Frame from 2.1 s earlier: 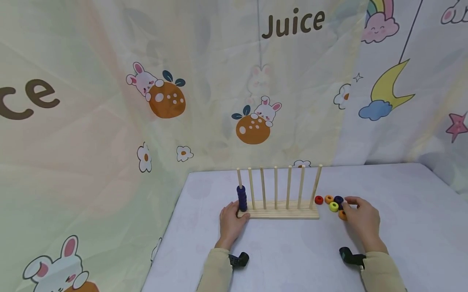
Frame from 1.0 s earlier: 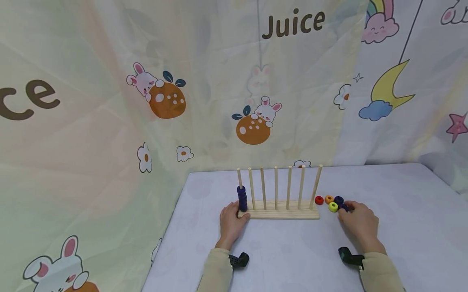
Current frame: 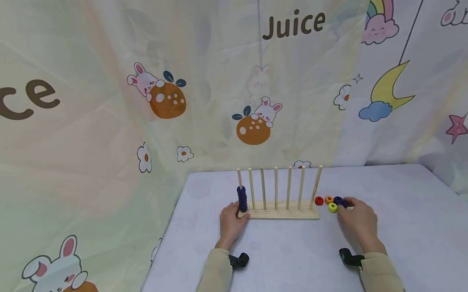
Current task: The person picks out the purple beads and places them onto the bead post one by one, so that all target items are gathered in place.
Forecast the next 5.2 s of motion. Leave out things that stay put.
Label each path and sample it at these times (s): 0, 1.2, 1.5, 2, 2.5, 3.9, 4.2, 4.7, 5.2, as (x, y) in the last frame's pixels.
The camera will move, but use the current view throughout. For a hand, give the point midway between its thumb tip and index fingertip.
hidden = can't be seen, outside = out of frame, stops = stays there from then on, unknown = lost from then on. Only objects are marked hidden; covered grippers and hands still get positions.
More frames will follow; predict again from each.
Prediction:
purple bead: (344, 204) (315, 204) (313, 204) (297, 207) (284, 210) (252, 189) (249, 180) (247, 170) (241, 167)
right hand: (346, 206) (317, 205) (314, 206) (298, 207) (284, 211) (252, 191) (249, 181) (246, 172) (241, 168)

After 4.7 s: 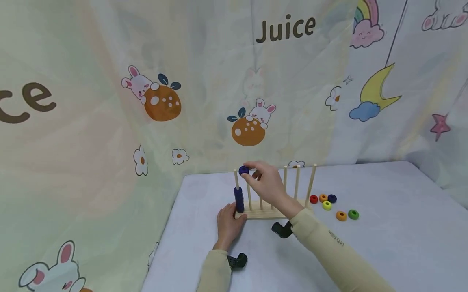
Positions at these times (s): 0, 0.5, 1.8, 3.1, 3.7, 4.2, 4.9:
purple bead: (244, 170) (237, 167) (238, 186) stops
right hand: (242, 172) (237, 168) (237, 173) (266, 189) (281, 200) (294, 202) (310, 203)

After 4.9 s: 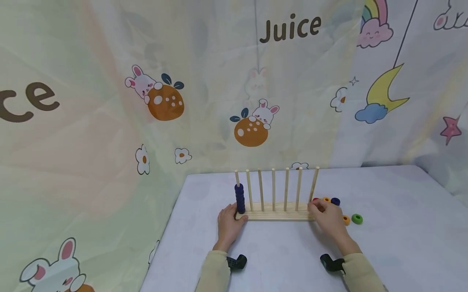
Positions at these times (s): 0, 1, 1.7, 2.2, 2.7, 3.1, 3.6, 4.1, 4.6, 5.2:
purple bead: (336, 201) (336, 201) (336, 201) (335, 201) (335, 202) (334, 200) (332, 198) (325, 201) (314, 208) (300, 213)
right hand: (312, 206) (334, 199) (343, 197) (340, 202) (340, 204) (340, 203) (336, 199) (329, 202) (317, 209) (302, 215)

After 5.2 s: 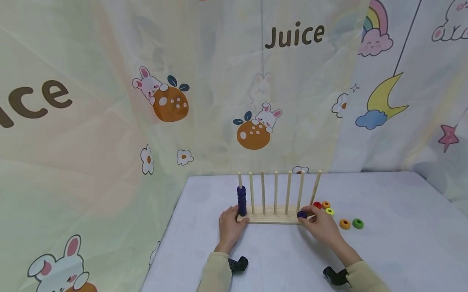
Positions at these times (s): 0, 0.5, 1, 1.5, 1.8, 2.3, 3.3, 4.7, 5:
purple bead: (302, 215) (292, 216) (282, 218) (278, 212) (276, 204) (268, 195) (255, 179) (240, 171) (240, 176)
right hand: (303, 218) (293, 218) (283, 220) (278, 214) (276, 206) (268, 198) (255, 180) (240, 171) (241, 173)

